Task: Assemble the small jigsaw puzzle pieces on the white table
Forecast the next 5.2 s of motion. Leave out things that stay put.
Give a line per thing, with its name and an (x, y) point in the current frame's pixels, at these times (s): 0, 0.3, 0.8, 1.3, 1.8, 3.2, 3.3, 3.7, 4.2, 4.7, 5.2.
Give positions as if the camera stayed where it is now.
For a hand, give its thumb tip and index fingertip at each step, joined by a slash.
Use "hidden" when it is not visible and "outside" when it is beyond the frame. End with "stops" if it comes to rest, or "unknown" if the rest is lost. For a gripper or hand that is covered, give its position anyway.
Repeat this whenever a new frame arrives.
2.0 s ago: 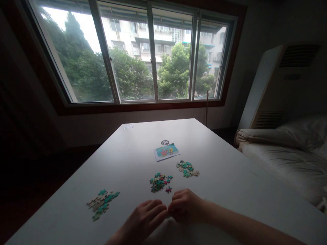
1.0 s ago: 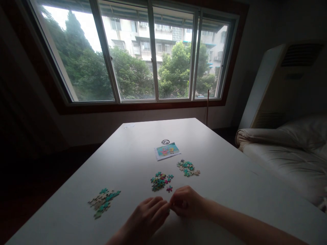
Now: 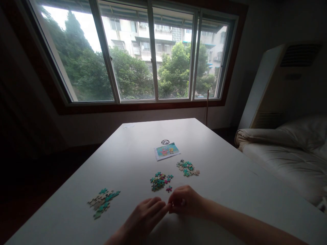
small green and tan puzzle piece: (170, 203) (170, 205) (179, 185) (194, 158) (192, 162) hidden hidden hidden hidden hidden hidden
left hand: (166, 215)/(171, 210) (166, 215)/(171, 211) (155, 194)/(161, 189) (154, 193)/(156, 178) (151, 191)/(156, 178) (132, 180)/(136, 172) (131, 181)/(136, 173) (127, 180)/(132, 174) (111, 186)/(115, 188) (108, 189)/(115, 188) (141, 181)/(146, 172)
right hand: (169, 213)/(170, 209) (170, 209)/(173, 210) (181, 185)/(181, 185) (195, 159)/(196, 160) (192, 163)/(191, 166) (181, 176)/(176, 168) (181, 175)/(177, 167) (186, 169)/(180, 164) stops

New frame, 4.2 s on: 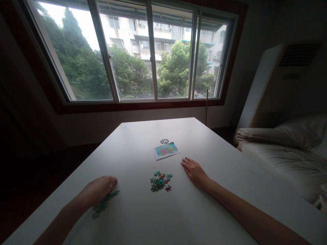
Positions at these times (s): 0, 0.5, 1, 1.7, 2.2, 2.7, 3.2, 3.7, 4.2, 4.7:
left hand: (110, 186)/(114, 188) (107, 188)/(114, 187) (140, 181)/(146, 172) (164, 210)/(168, 212) (166, 214)/(165, 214) (166, 214)/(166, 214) (165, 212)/(164, 215) stops
right hand: (185, 168)/(180, 164) (185, 168)/(180, 164) (186, 169)/(180, 165) (167, 206)/(166, 203) (168, 206)/(167, 207) (167, 208)/(167, 209) (167, 207)/(167, 208) stops

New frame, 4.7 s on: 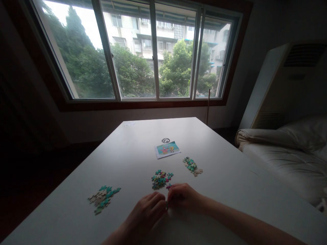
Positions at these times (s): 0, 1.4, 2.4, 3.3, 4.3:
green puzzle piece: (118, 189) (118, 189) (117, 189) (149, 196) (165, 205)
left hand: (167, 208)/(164, 212) (141, 192)/(141, 196) (114, 190)/(116, 188) (154, 195)/(152, 195) (166, 205)/(164, 198)
right hand: (169, 204)/(168, 206) (175, 187)/(177, 193) (170, 200)/(166, 197) (170, 200)/(166, 196) (170, 207)/(169, 208)

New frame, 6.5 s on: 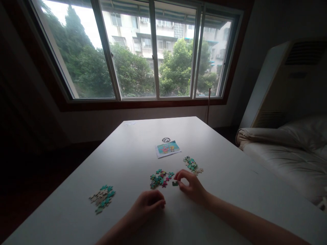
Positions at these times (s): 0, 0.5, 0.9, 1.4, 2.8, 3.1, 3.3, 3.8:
green puzzle piece: (175, 183) (195, 159) hidden hidden hidden hidden hidden hidden
right hand: (181, 183)/(179, 185) (195, 158)/(195, 161) (190, 162)/(188, 161) (187, 168)/(185, 165) (195, 164)/(196, 163) (202, 173)/(199, 168) (200, 172)/(200, 169) (198, 162)/(198, 163)

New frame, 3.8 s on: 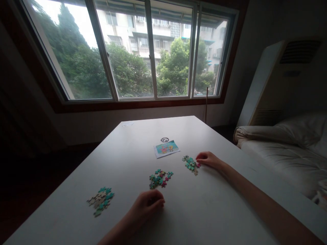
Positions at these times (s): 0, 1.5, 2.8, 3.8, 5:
turquoise puzzle piece: hidden (109, 196) hidden (110, 195) (159, 197)
left hand: (166, 200)/(162, 206) (166, 201)/(162, 206) (103, 199)/(112, 194) (107, 197)/(111, 195) (161, 200)/(162, 194)
right hand: (197, 161)/(197, 162) (201, 161)/(200, 162) (181, 196)/(177, 201) (182, 196)/(177, 201) (179, 196)/(174, 199)

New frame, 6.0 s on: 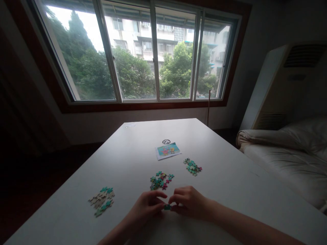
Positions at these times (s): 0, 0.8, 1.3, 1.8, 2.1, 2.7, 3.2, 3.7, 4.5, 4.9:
left hand: (167, 205)/(167, 199) (166, 214)/(166, 206) (169, 205)/(164, 207) (169, 206)/(164, 207) (168, 207)/(165, 208) (167, 211)/(163, 209) (164, 214)/(163, 211) (165, 214)/(162, 211) (166, 213)/(162, 209) (166, 210)/(164, 208)

